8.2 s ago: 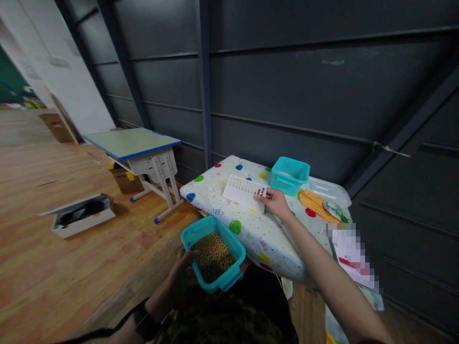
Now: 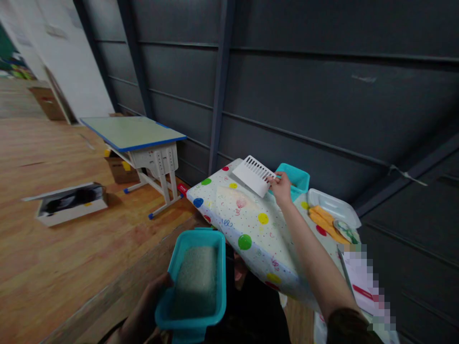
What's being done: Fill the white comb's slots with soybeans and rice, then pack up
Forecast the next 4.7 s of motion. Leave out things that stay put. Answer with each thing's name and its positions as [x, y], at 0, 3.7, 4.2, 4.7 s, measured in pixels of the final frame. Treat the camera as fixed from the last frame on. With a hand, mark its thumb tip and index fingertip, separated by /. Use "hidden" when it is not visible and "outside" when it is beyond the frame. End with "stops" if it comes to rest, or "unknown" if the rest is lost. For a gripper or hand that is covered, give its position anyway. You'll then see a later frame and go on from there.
white slotted comb: [253, 176] [243, 197] [256, 186] [242, 206]
teal container of rice: [194, 282] [213, 260] [216, 264] [210, 259]
left hand: [180, 277]/[177, 276] [202, 275]/[200, 257] [208, 270]/[204, 257] [199, 273]/[199, 256]
right hand: [266, 173]/[270, 175] [260, 207]/[251, 199] [267, 200]/[261, 189] [253, 223]/[246, 207]

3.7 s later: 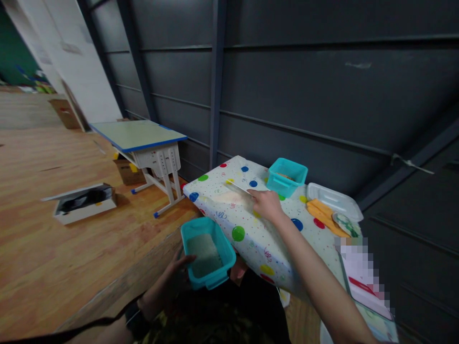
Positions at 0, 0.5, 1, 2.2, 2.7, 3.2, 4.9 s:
white slotted comb: [239, 191] [251, 180] [237, 199] [261, 209] [261, 210] [269, 223] [263, 224]
teal container of rice: [207, 251] [211, 255] [206, 251] [211, 248] [211, 246] [220, 262] [217, 254]
left hand: [195, 264]/[196, 249] [201, 260]/[201, 249] [194, 263]/[196, 249] [203, 251]/[202, 246] [202, 249]/[201, 243] [210, 265]/[207, 256] [208, 258]/[207, 248]
right hand: [256, 201]/[248, 193] [262, 194]/[257, 183] [248, 216]/[242, 200] [275, 215]/[272, 203] [273, 215]/[272, 203] [285, 228]/[283, 216] [279, 225]/[277, 213]

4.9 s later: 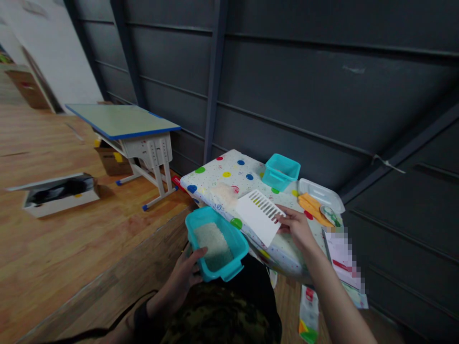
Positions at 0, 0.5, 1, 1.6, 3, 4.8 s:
white slotted comb: [260, 215] [251, 223] [256, 214] [252, 216] [257, 184] [256, 205]
right hand: [275, 215]/[272, 205] [268, 221]/[265, 210] [270, 213]/[268, 202] [268, 216]/[265, 204] [268, 185]/[266, 178] [265, 207]/[267, 199]

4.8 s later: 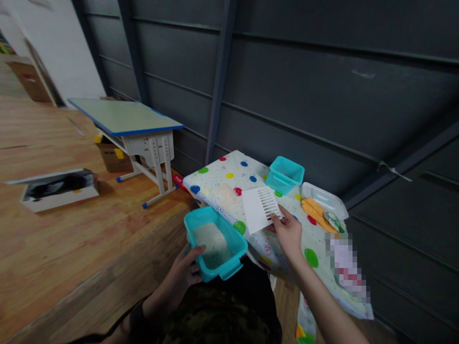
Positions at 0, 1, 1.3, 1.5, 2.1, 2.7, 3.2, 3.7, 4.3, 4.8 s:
white slotted comb: [260, 208] [247, 223] [248, 214] [243, 207] [235, 207] [233, 206] [228, 211] [236, 229] [245, 196] [243, 212]
right hand: [270, 212]/[271, 203] [262, 229]/[261, 215] [263, 220]/[260, 206] [261, 213]/[254, 199] [263, 227]/[244, 208] [261, 225]/[244, 206] [261, 230]/[240, 214] [263, 235]/[245, 216] [267, 212]/[252, 195] [272, 231]/[255, 208]

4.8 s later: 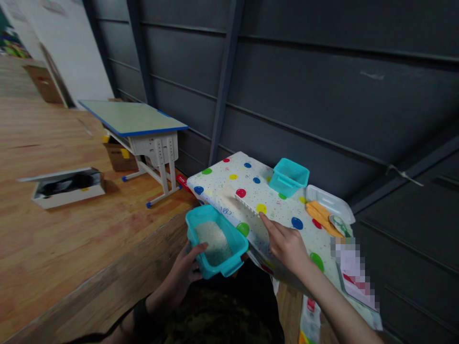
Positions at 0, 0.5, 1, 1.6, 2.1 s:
white slotted comb: [247, 214] [240, 226] [243, 210] [232, 220] [231, 211]
right hand: [276, 234]/[259, 210] [274, 254]/[257, 232] [269, 232]/[252, 208] [262, 244]/[245, 220] [259, 229]/[243, 208]

